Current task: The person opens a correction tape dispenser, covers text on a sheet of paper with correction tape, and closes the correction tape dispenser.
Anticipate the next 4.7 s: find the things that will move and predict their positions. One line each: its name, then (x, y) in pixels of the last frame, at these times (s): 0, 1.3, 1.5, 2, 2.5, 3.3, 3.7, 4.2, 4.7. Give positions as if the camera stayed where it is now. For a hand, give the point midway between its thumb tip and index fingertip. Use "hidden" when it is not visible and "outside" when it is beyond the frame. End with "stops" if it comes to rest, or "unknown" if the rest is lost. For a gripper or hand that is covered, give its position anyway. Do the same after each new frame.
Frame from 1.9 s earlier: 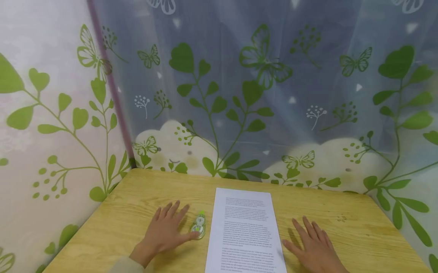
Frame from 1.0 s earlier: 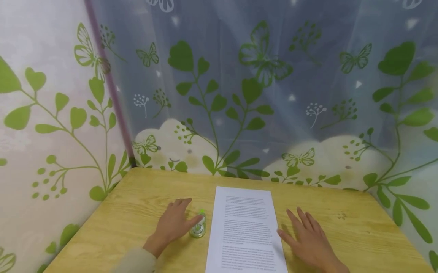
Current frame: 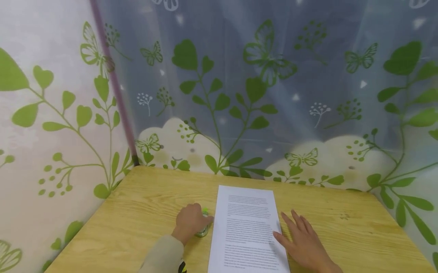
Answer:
green correction tape dispenser: (203, 224) (206, 215) (211, 210) (226, 207) (239, 209) (250, 214) (252, 215) (255, 214) (259, 212)
left hand: (207, 215) (206, 205) (212, 200) (223, 196) (231, 201) (244, 207) (245, 209) (245, 208) (242, 203)
right hand: (275, 218) (277, 213) (277, 211) (276, 209) (269, 205) (258, 204) (255, 205) (256, 203) (263, 200)

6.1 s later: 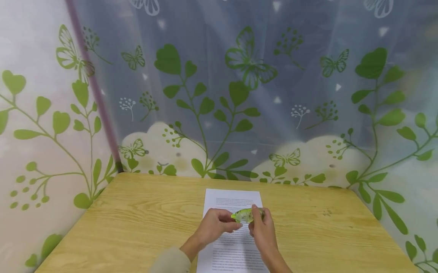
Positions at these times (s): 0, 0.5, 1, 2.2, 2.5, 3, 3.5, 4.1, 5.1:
green correction tape dispenser: (246, 215) (249, 214) (256, 212) (233, 197) (228, 197) stops
left hand: (239, 220) (225, 211) (211, 217) (212, 215) (212, 215) (214, 207) stops
right hand: (251, 203) (255, 202) (259, 202) (232, 189) (227, 189) (225, 192) stops

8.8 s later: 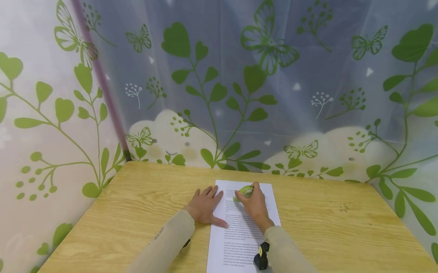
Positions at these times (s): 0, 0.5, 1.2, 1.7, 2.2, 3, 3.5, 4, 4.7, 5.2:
green correction tape dispenser: (245, 193) (248, 193) (250, 193) (254, 193) (257, 194) (262, 194) (264, 194) (268, 195) (274, 195) (277, 194)
right hand: (241, 187) (243, 188) (246, 188) (249, 189) (253, 189) (257, 189) (259, 189) (263, 189) (268, 191) (271, 190)

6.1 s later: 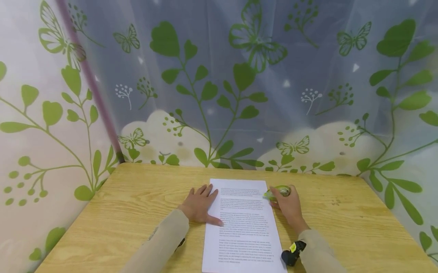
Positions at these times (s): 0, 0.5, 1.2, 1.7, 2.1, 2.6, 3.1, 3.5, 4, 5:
green correction tape dispenser: (278, 192) (258, 186) (234, 192) (232, 192) (230, 190) (231, 190) (234, 191) (237, 191) (239, 191) (242, 192)
right hand: (272, 184) (254, 180) (230, 185) (228, 186) (226, 186) (227, 186) (230, 187) (232, 187) (234, 187) (238, 188)

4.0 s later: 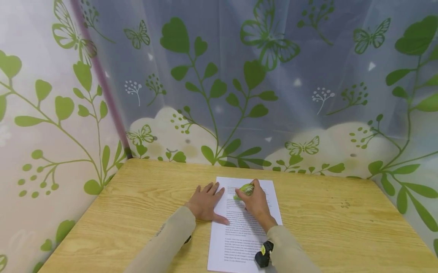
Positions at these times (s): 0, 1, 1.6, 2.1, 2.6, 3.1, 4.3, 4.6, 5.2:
green correction tape dispenser: (246, 190) (249, 191) (253, 191) (257, 191) (258, 192) (262, 192) (269, 193) (270, 193) (274, 193)
right hand: (241, 186) (245, 187) (248, 187) (251, 187) (253, 188) (256, 189) (264, 190) (264, 189) (269, 190)

